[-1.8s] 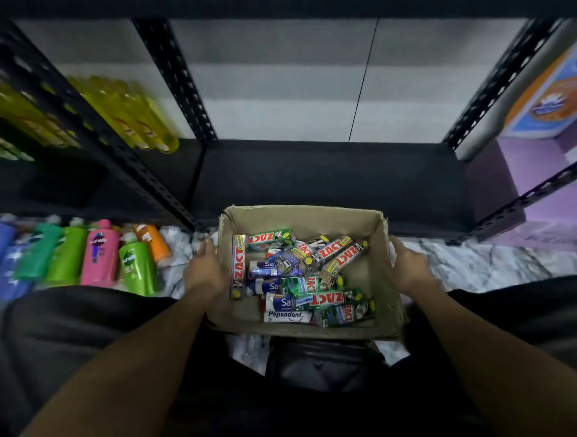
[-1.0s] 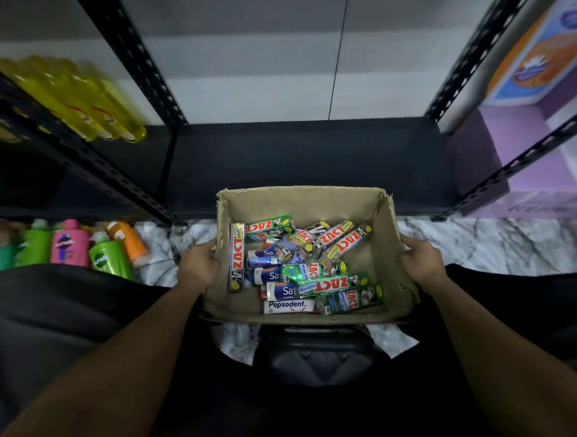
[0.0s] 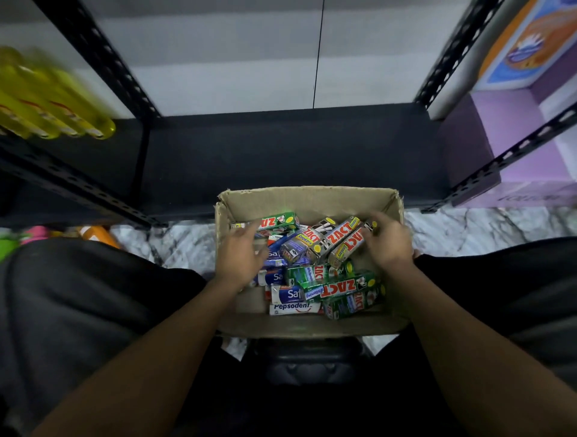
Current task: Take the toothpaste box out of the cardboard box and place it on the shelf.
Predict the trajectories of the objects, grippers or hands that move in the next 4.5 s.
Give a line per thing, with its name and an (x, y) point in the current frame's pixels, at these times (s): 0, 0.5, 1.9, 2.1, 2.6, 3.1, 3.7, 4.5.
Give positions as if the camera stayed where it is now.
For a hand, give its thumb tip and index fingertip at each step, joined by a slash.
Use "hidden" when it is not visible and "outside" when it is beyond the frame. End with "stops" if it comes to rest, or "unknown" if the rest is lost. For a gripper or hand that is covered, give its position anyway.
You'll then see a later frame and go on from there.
black and silver Zact toothpaste box: (302, 243) (305, 237) (290, 163) (265, 122) hidden hidden outside outside
black and silver Zact toothpaste box: (352, 243) (353, 235) (384, 156) (463, 74) hidden outside outside outside
left hand: (267, 247)/(258, 219) (307, 253)/(297, 227) (274, 184)/(276, 140) (247, 152)/(245, 75) unknown
right hand: (365, 230)/(366, 214) (320, 254)/(342, 228) (410, 183)/(396, 156) (521, 119)/(504, 41) unknown

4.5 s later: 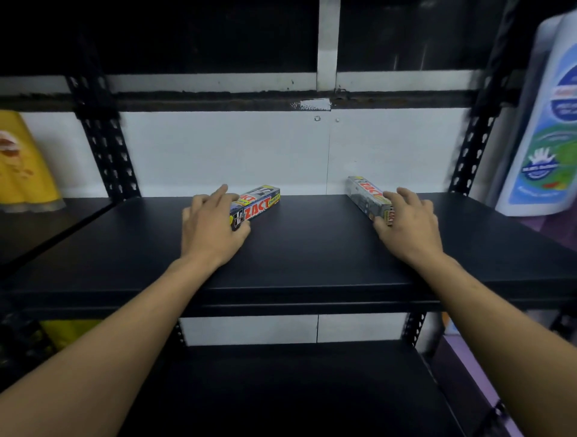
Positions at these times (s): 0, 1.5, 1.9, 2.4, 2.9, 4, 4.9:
black and silver Zact toothpaste box: (256, 205) hidden hidden hidden hidden (245, 208) (245, 208)
black and silver Zact toothpaste box: outside outside outside outside outside (358, 329) (315, 232)
blue Safi toothpaste box: hidden outside outside outside outside hidden (114, 262)
left hand: (246, 221)/(236, 196) outside outside outside outside outside/(230, 360) (146, 280)/(129, 242)
right hand: (378, 217)/(387, 193) outside outside outside outside (362, 345)/(361, 321) (306, 263)/(314, 228)

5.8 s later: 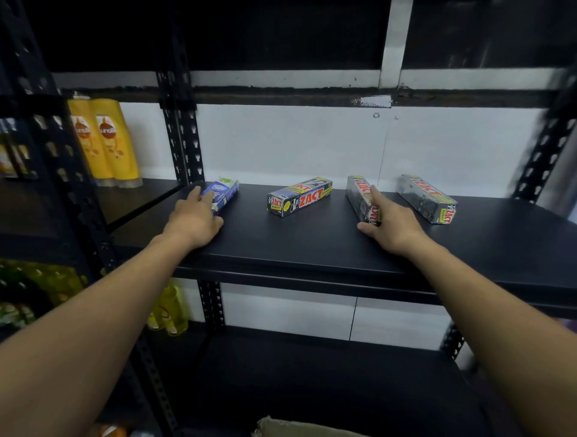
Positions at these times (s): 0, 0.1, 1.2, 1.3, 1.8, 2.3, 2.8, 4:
left hand: (218, 219)/(207, 193) (224, 220)/(211, 194) outside outside outside outside outside outside
right hand: (359, 225)/(372, 185) (360, 226)/(381, 180) outside outside outside outside outside outside

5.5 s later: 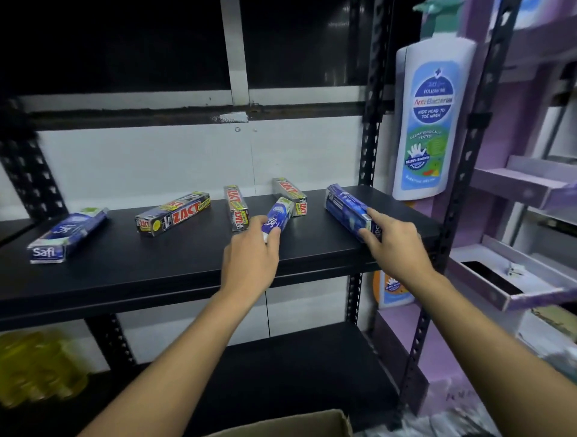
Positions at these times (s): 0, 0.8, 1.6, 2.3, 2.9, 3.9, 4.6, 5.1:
blue Safi toothpaste box: (278, 217) (274, 207) (269, 202) stops
blue Safi toothpaste box: (352, 212) (341, 194) stops
blue Safi toothpaste box: outside outside outside outside outside outside outside (187, 405)
light blue and red toothpaste box: outside outside outside outside outside outside outside (281, 383)
left hand: (274, 225)/(265, 217) (277, 226)/(274, 202) (291, 252)/(287, 227) outside/(239, 430) outside outside outside (184, 389)/(190, 371)
right hand: (363, 229)/(367, 211) (349, 208)/(357, 191) (324, 248)/(328, 223) outside outside outside outside (292, 379)/(288, 361)

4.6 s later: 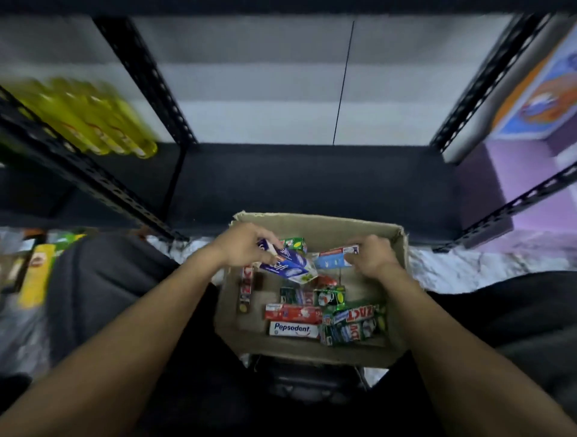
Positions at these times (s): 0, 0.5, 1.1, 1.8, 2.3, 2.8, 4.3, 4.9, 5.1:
blue Safi toothpaste box: (287, 261) (232, 170) hidden outside outside outside hidden hidden hidden
light blue and red toothpaste box: (336, 258) (370, 181) outside outside outside outside hidden hidden hidden
left hand: (275, 262)/(281, 250) (239, 147)/(246, 123) unknown
right hand: (347, 254)/(347, 245) (395, 179)/(392, 154) unknown

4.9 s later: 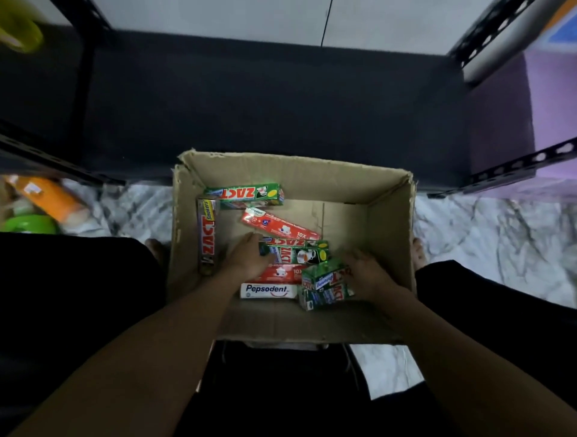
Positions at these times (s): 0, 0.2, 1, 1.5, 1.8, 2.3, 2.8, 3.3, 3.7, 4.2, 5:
green Zact toothpaste box: (295, 251) (295, 251) (293, 254) (262, 248) (237, 235) hidden hidden hidden hidden hidden hidden
green Zact toothpaste box: (326, 275) (326, 276) (321, 276) (317, 278) (325, 236) hidden hidden hidden hidden hidden hidden
left hand: (277, 256)/(267, 242) (276, 257)/(267, 240) (280, 262)/(274, 245) (253, 253)/(252, 228) (232, 238)/(230, 213) unknown
right hand: (345, 275)/(337, 249) (336, 287)/(333, 252) (315, 282)/(328, 259) (334, 303)/(331, 265) (341, 251)/(339, 222) unknown

